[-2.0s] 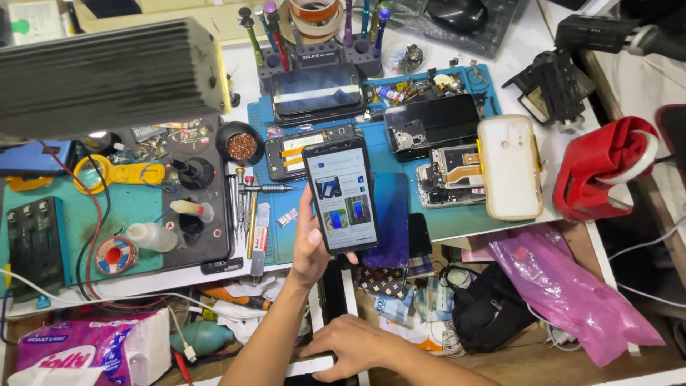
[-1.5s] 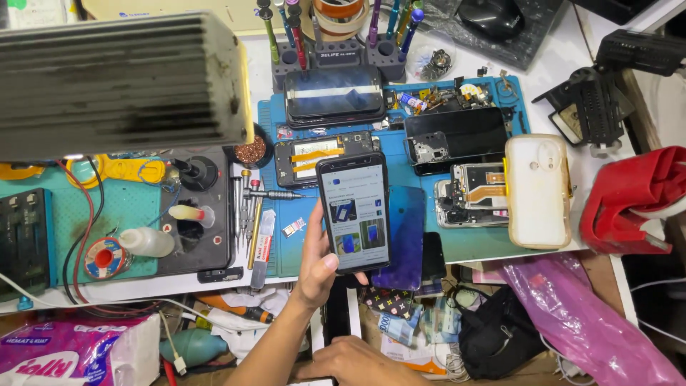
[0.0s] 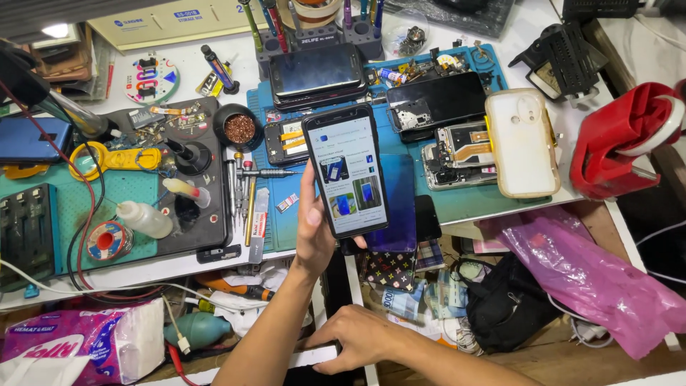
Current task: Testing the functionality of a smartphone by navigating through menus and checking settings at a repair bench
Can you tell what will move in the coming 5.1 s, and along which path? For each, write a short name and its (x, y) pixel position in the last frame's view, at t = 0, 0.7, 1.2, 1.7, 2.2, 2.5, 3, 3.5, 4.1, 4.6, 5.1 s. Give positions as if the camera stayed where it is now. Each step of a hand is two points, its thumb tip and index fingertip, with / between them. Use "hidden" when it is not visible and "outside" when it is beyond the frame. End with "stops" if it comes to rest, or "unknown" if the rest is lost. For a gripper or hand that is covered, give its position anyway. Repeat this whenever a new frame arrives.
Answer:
black smartphone with lit screen: (346, 172) (356, 176) (357, 177) (355, 177) (354, 175) (354, 175) (356, 175) (355, 176) (357, 177) (355, 177) (362, 179)
left hand: (323, 214)/(318, 155) (318, 220)/(334, 158) (340, 221)/(332, 160) (341, 201)/(326, 161) (328, 209)/(328, 157) (342, 217)/(325, 160) (349, 204)/(326, 160) (347, 208)/(325, 160) (340, 217)/(327, 161) (350, 207)/(326, 160) (359, 222)/(333, 164)

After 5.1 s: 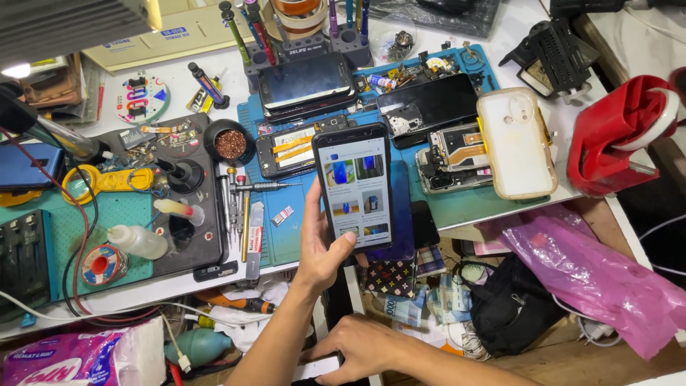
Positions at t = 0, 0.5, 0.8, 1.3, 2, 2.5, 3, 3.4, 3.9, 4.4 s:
left hand: (353, 232)/(323, 174) (353, 236)/(322, 173) (349, 242)/(323, 171) (351, 238)/(321, 170) (340, 218)/(321, 170) (342, 225)/(321, 170) (343, 221)/(322, 170) (347, 220)/(320, 170) (353, 229)/(321, 171) (327, 213)/(323, 167)

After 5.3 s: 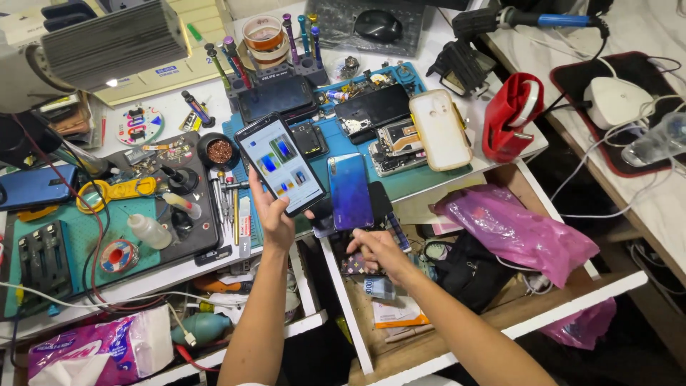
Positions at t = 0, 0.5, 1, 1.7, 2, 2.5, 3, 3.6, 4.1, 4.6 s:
black smartphone with lit screen: (281, 165) (262, 176) (267, 231) (249, 256) (255, 255) stops
blue-purple gradient phone: (349, 192) (351, 197) (357, 197) (358, 199) (358, 201) (353, 202) (356, 203) (358, 206) (355, 208) (361, 198)
left hand: (286, 203)/(255, 161) (273, 213)/(236, 179) (271, 265)/(233, 226) (264, 298)/(217, 253) (264, 296)/(226, 252) (265, 296)/(230, 251) stops
right hand: (353, 234)/(349, 252) (359, 224)/(350, 237) (362, 220)/(353, 232) (361, 223)/(353, 234) (364, 224)/(356, 238) (365, 224)/(362, 231) (365, 227)/(367, 231) (366, 225)/(370, 222) (365, 231)/(369, 227) (370, 220)/(375, 217)

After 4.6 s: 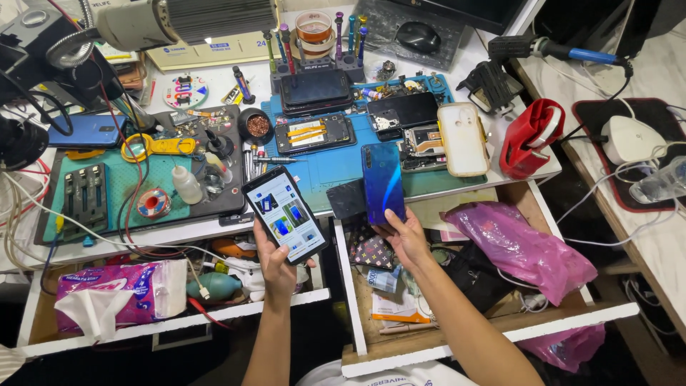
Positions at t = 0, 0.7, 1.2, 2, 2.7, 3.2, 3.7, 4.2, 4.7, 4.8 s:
black smartphone with lit screen: (285, 217) (287, 216) (318, 216) (378, 226) (349, 220) (317, 238) (348, 261) (332, 252) (341, 247) (340, 247)
blue-purple gradient phone: (383, 183) (370, 193) (369, 195) (368, 169) (372, 196) stops
left hand: (285, 249)/(261, 206) (287, 251)/(262, 207) (314, 250)/(293, 203) (369, 263)/(351, 205) (340, 260)/(318, 203) (318, 282)/(287, 224) (345, 291)/(318, 243) (333, 278)/(307, 238) (340, 272)/(318, 232) (339, 271)/(319, 231)
right hand: (385, 208)/(391, 206) (376, 219)/(381, 217) (376, 219)/(380, 217) (376, 221)/(379, 220) (375, 218)/(378, 217) (418, 204)/(411, 216) (411, 247)/(375, 224) (398, 236)/(362, 226) (394, 228)/(368, 208) (392, 228)/(367, 207)

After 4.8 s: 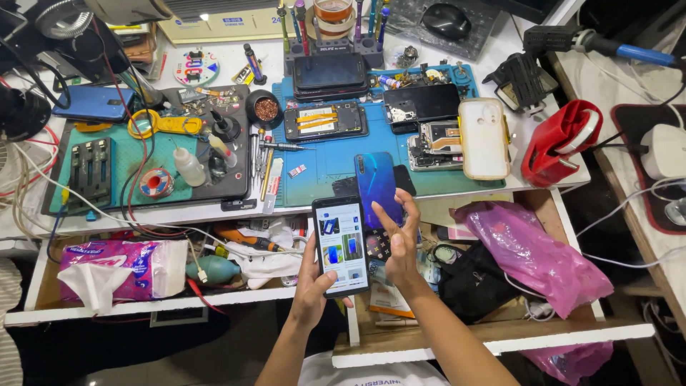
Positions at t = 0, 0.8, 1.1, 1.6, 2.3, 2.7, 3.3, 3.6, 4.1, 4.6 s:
black smartphone with lit screen: (341, 247) (341, 247) (333, 243) (327, 243) (330, 244) (333, 246) (337, 245) (336, 246) (372, 227) (352, 212)
left hand: (336, 273)/(321, 227) (333, 272)/(321, 228) (323, 268)/(310, 228) (318, 269)/(309, 228) (320, 271)/(310, 229) (323, 272)/(310, 230) (325, 271)/(318, 226) (325, 271)/(318, 228) (355, 257)/(345, 206) (347, 265)/(327, 195)
right hand: (396, 234)/(373, 208) (394, 238)/(364, 221) (387, 217)/(395, 186) (361, 227)/(377, 188) (365, 220)/(377, 188) (367, 220)/(379, 188) (367, 219)/(381, 184) (366, 219)/(382, 183) (430, 226)/(420, 194) (424, 252)/(392, 216)

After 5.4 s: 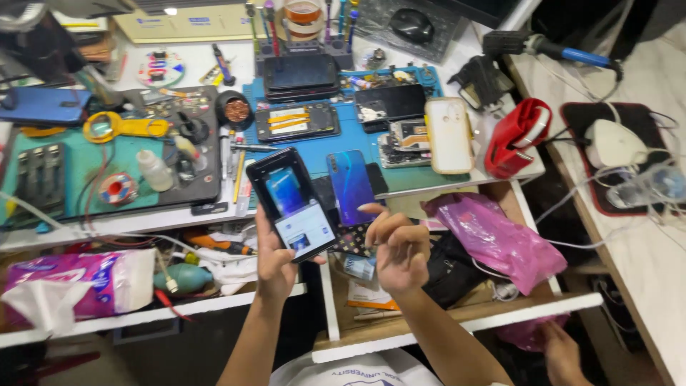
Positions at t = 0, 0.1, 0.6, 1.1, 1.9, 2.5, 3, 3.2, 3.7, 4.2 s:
black smartphone with lit screen: (292, 205) (292, 205) (304, 206) (310, 213) (335, 222) (314, 192) (317, 185) (315, 180) (314, 171) (316, 188)
white drawer with tissues and tools: (145, 281) (145, 281) (145, 281) (145, 281) (145, 281) (145, 281) (145, 281) (145, 281) (143, 294) (137, 295)
left hand: (293, 255)/(262, 193) (294, 254)/(263, 195) (303, 257)/(283, 193) (307, 260)/(285, 199) (325, 271)/(314, 200) (310, 238)/(288, 177) (312, 228)/(290, 169) (309, 223)/(285, 166) (309, 217)/(283, 155) (307, 227)/(291, 173)
right hand: (428, 257)/(394, 248) (438, 311)/(419, 304) (539, 338)/(535, 322) (532, 354)/outside (320, 186)/(334, 157) (386, 209)/(384, 212) (377, 214)/(380, 218) (320, 261)/(320, 254) (280, 342)/(277, 327) (290, 352)/(277, 332)

